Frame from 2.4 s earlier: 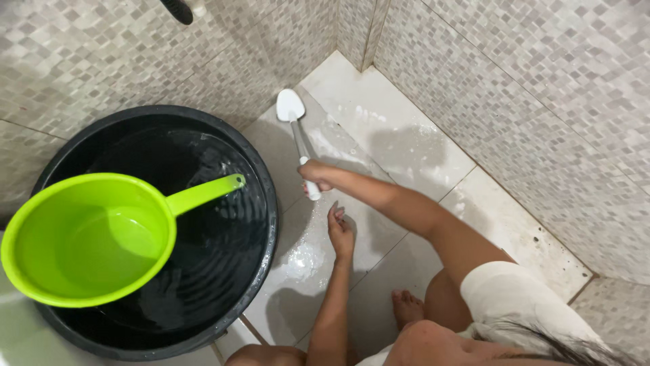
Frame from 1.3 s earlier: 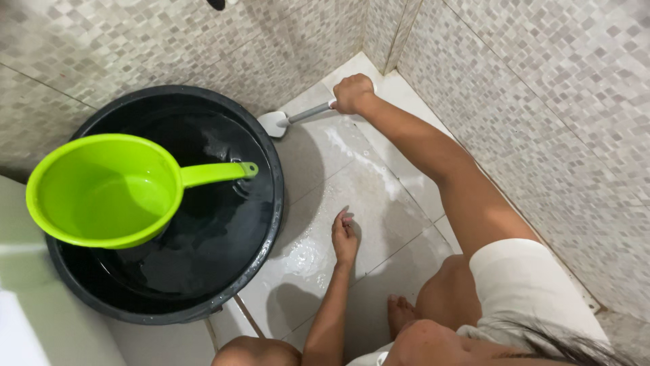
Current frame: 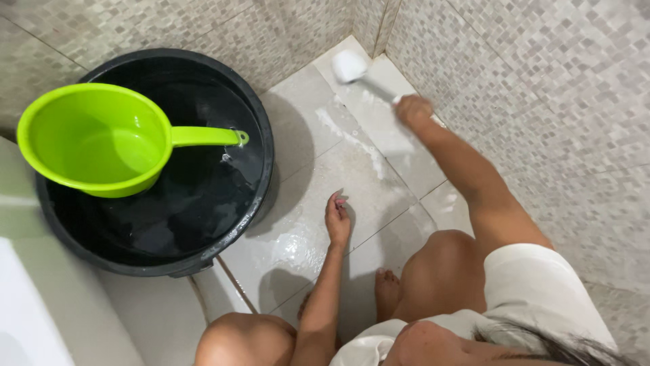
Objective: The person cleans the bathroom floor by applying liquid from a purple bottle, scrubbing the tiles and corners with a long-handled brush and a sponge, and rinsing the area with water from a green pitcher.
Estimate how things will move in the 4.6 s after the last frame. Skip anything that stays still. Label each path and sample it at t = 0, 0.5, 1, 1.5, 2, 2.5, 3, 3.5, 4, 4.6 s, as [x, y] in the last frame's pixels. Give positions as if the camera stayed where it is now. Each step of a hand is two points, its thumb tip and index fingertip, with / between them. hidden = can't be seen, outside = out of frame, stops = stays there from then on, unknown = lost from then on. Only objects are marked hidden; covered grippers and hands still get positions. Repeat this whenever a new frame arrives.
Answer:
white long-handled brush: [384, 93] [396, 144] [364, 131] [348, 135] [373, 195] [314, 147] [378, 130] [400, 130] [348, 71] [299, 76]
left hand: [339, 209]/[338, 192] [345, 212]/[342, 192] [345, 205]/[341, 187] [351, 203]/[348, 184] [323, 208]/[309, 195] [326, 213]/[314, 196] [363, 170]/[372, 151] [366, 158]/[375, 152] [342, 143]/[336, 127] [323, 141]/[331, 136]
right hand: [390, 101]/[403, 103] [422, 157]/[439, 158] [382, 146]/[394, 146] [370, 151]/[380, 150] [410, 209]/[423, 206] [349, 166]/[354, 164] [403, 149]/[416, 149] [421, 154]/[431, 159] [362, 99]/[362, 100] [280, 85]/[280, 84]

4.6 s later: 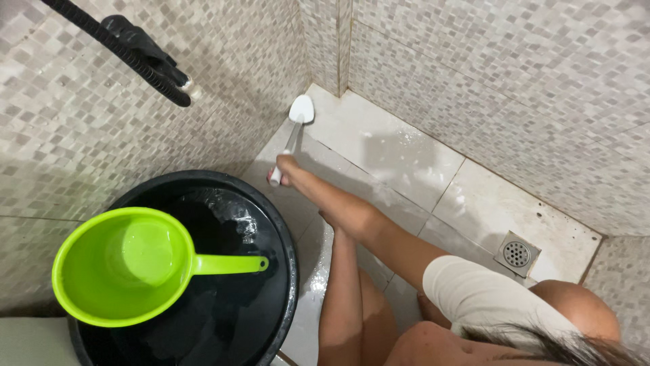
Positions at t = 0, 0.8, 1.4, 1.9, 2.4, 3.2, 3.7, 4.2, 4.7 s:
white long-handled brush: [292, 140] [315, 178] [316, 232] [326, 249] [337, 268] [339, 252] [323, 230] [315, 224] [324, 210]
white scrub brush with blue bristles: outside outside outside outside [190, 223] [333, 179] [292, 156] [282, 170] [302, 148]
left hand: [334, 196]/[339, 187] [328, 197]/[332, 191] [320, 230]/[325, 230] [317, 288]/[320, 276] [348, 279]/[343, 259] [362, 259]/[343, 247] [342, 233]/[323, 230] [330, 226]/[317, 233] [337, 209]/[324, 220]
right hand: [277, 155]/[276, 153] [326, 197]/[330, 207] [283, 352]/[293, 332] outside [171, 296]/[130, 307] [339, 191]/[323, 168] [291, 162]/[281, 146] [282, 172]/[267, 162] [304, 152]/[303, 136]

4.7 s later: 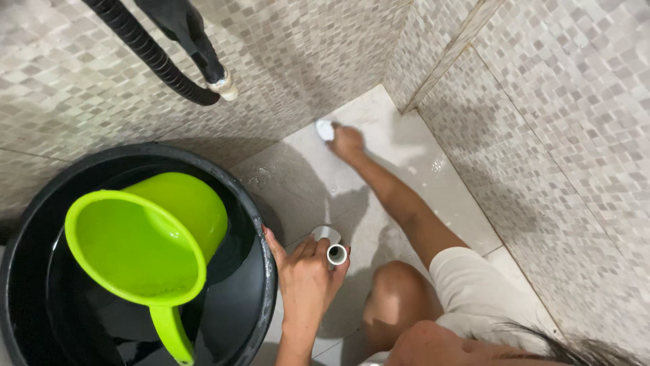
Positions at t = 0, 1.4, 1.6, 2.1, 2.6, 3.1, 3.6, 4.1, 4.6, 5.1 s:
white long-handled brush: [331, 244] [311, 239] [309, 239] [314, 246] [323, 272] [318, 323] [314, 317] [310, 313] stops
white scrub brush with blue bristles: [327, 131] [388, 126] [392, 131] [352, 120] [365, 126] [322, 154] [310, 183] [248, 178] [311, 142] [295, 226]
left hand: [345, 251]/[327, 255] [329, 252]/[314, 256] [328, 253]/[315, 256] [330, 257]/[317, 258] [337, 299]/[330, 286] [339, 336]/[324, 331] [336, 326]/[324, 324] [329, 329]/[315, 319] [328, 323]/[315, 318] [329, 331]/[317, 321]
right hand: [330, 143]/[335, 127] [375, 120]/[383, 107] [378, 125]/[390, 111] [350, 132]/[359, 122] [360, 138]/[374, 118] [325, 169]/[328, 144] [315, 193]/[311, 171] [240, 195]/[231, 185] [316, 154]/[319, 134] [308, 237]/[293, 217]

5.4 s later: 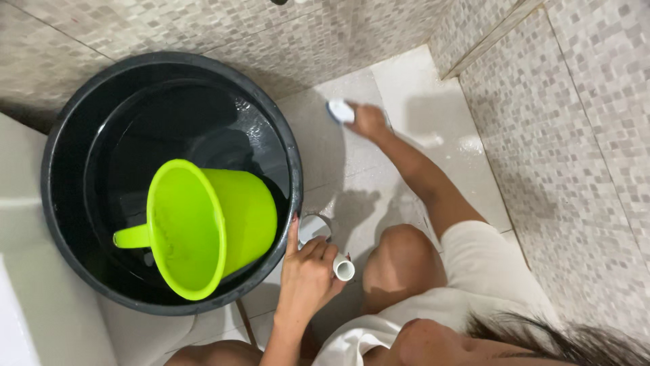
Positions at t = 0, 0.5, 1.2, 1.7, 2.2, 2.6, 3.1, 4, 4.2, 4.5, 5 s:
white long-handled brush: [327, 249] [332, 256] [340, 243] [346, 235] [338, 226] [342, 223] [346, 218] [340, 221] [345, 220] [341, 217] [343, 215]
white scrub brush with blue bristles: [342, 112] [353, 176] [411, 134] [434, 240] [390, 108] [453, 103] [445, 104] [482, 177] [475, 146] [465, 96] [466, 97]
left hand: [342, 263]/[333, 257] [349, 274]/[339, 264] [348, 254]/[336, 252] [359, 248]/[346, 245] [346, 241]/[333, 233] [344, 233]/[331, 227] [347, 228]/[335, 219] [343, 229]/[331, 221] stops
right hand: [346, 126]/[347, 103] [355, 189]/[358, 165] [409, 147]/[420, 124] [430, 252]/[442, 230] [388, 122]/[400, 101] [443, 114]/[465, 100] [432, 109]/[443, 87] [468, 171]/[488, 158] [460, 129]/[481, 121] [457, 97]/[468, 79] [455, 92]/[466, 82]

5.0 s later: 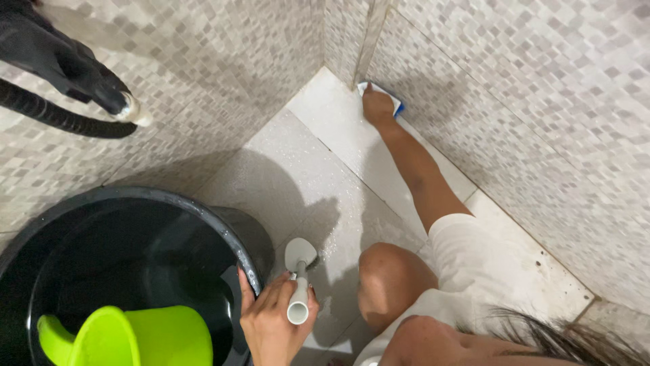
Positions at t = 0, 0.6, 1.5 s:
white scrub brush with blue bristles: [382, 99] [350, 91] [378, 116]
right hand: [370, 99]/[374, 87] [339, 93]/[344, 71] [365, 108]/[372, 91]

